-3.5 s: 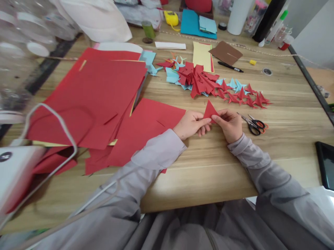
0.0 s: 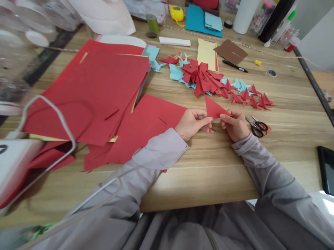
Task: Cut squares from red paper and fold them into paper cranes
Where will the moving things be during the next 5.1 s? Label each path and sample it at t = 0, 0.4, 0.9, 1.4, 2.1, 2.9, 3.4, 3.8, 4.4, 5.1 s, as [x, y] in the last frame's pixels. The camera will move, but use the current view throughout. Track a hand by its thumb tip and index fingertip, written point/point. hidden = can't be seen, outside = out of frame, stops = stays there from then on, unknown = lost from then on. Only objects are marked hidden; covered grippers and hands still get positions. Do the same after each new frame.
small folded red paper: [214, 109] [212, 107] [211, 107] [215, 111] [214, 114] [213, 115] [208, 106] [214, 113] [222, 112] [215, 117]
left hand: [218, 119]/[209, 124] [216, 116]/[208, 122] [214, 116]/[207, 122] [213, 122]/[214, 120] [212, 122]/[214, 123] [208, 121]/[212, 121] [203, 116]/[207, 116] [212, 124]/[213, 124] [205, 118]/[211, 116] [210, 123]/[214, 122]
right hand: [218, 115]/[224, 120] [224, 110]/[227, 118] [218, 118]/[218, 112] [217, 118]/[213, 118] [217, 121]/[212, 124] [223, 117]/[219, 118] [239, 111]/[234, 109] [217, 119]/[213, 120] [229, 115]/[224, 116] [217, 121]/[215, 121]

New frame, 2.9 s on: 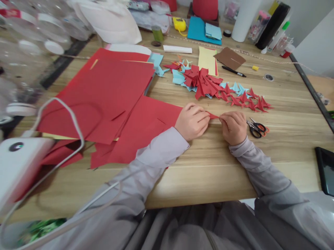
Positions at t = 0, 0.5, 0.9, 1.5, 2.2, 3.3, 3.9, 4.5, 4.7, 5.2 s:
small folded red paper: [213, 116] [209, 108] [214, 115] [222, 114] [214, 118] [214, 117] [214, 114] [210, 108] [217, 112] [223, 121]
left hand: [208, 122]/[212, 122] [203, 117]/[207, 117] [212, 124]/[213, 125] [206, 119]/[211, 117] [210, 124]/[214, 123] [210, 123]/[213, 124] [206, 119]/[212, 120] [200, 114]/[207, 111] [207, 115]/[210, 116] [220, 122]/[215, 125]
right hand: [222, 118]/[219, 119] [238, 113]/[233, 111] [217, 120]/[213, 121] [228, 116]/[224, 117] [217, 122]/[215, 122] [217, 124]/[212, 125] [225, 119]/[223, 121] [231, 116]/[228, 118] [226, 117]/[228, 108] [220, 116]/[222, 122]

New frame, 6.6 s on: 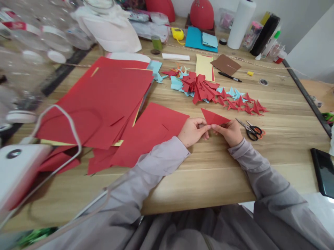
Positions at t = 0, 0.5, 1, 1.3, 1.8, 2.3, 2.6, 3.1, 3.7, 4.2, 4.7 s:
small folded red paper: [213, 119] [212, 116] [211, 115] [213, 115] [215, 114] [213, 114] [214, 114] [218, 110] [208, 117] [209, 117] [211, 121]
left hand: [214, 126]/[209, 131] [215, 125]/[207, 127] [214, 123]/[206, 127] [214, 122]/[210, 126] [214, 124]/[209, 124] [214, 124]/[208, 125] [212, 124]/[209, 124] [211, 121]/[210, 122] [212, 118]/[211, 119] [212, 119]/[212, 122] [214, 122]/[210, 124]
right hand: [210, 126]/[213, 127] [218, 120]/[226, 125] [233, 109]/[231, 119] [218, 119]/[221, 124] [219, 118]/[221, 122] [218, 118]/[220, 123] [219, 118]/[221, 121] [222, 116]/[223, 119] [209, 127]/[212, 122] [217, 119]/[216, 127] [215, 122]/[216, 130]

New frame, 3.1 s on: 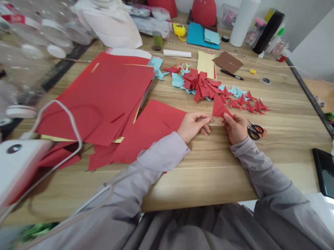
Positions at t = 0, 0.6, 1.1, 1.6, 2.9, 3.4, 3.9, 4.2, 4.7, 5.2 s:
small folded red paper: [220, 108] [210, 115] [211, 115] [212, 119] [218, 121] [220, 125] [219, 130] [219, 131] [219, 130] [215, 126]
left hand: [213, 119]/[211, 120] [214, 116]/[212, 117] [214, 117]/[213, 120] [215, 120]/[212, 122] [217, 130]/[219, 116] [215, 119]/[217, 116] [218, 123]/[217, 119] [219, 126]/[216, 120] [219, 125]/[215, 120] [213, 119]/[210, 116]
right hand: [224, 114]/[225, 117] [211, 125]/[214, 121] [219, 117]/[217, 125] [216, 120]/[218, 128] [214, 122]/[218, 119] [218, 124]/[220, 125] [214, 124]/[218, 120] [211, 126]/[216, 122] [210, 127]/[216, 129] [217, 123]/[216, 126]

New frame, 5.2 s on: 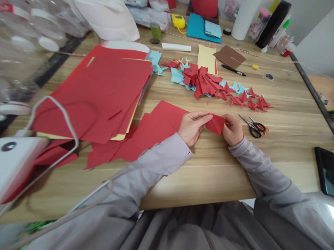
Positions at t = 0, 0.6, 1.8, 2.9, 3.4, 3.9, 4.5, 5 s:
small folded red paper: [216, 124] [213, 124] [215, 124] [214, 128] [211, 121] [209, 124] [212, 125] [207, 116]
left hand: [214, 116]/[211, 114] [214, 116]/[210, 114] [220, 125]/[216, 122] [218, 120]/[214, 120] [211, 114]/[209, 114] [213, 115]/[210, 114] [215, 118]/[212, 119] [207, 109]/[203, 111]

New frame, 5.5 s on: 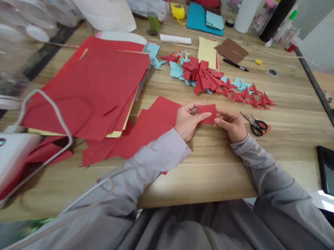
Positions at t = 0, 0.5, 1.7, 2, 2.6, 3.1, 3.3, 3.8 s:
small folded red paper: [207, 114] [208, 115] [210, 117] [208, 115] [210, 117] [210, 119] [209, 119] [211, 123]
left hand: [213, 114]/[205, 107] [213, 113]/[208, 107] [214, 115]/[209, 109] [212, 111]/[207, 109] [214, 115]/[208, 111] [216, 118]/[211, 114] [216, 119]/[211, 114] [219, 122]/[213, 117]
right hand: [214, 120]/[212, 111] [221, 117]/[214, 102] [222, 110]/[219, 124] [219, 113]/[217, 124] [215, 114]/[216, 125] [216, 114]/[217, 120] [217, 113]/[217, 121] [217, 113]/[221, 125]

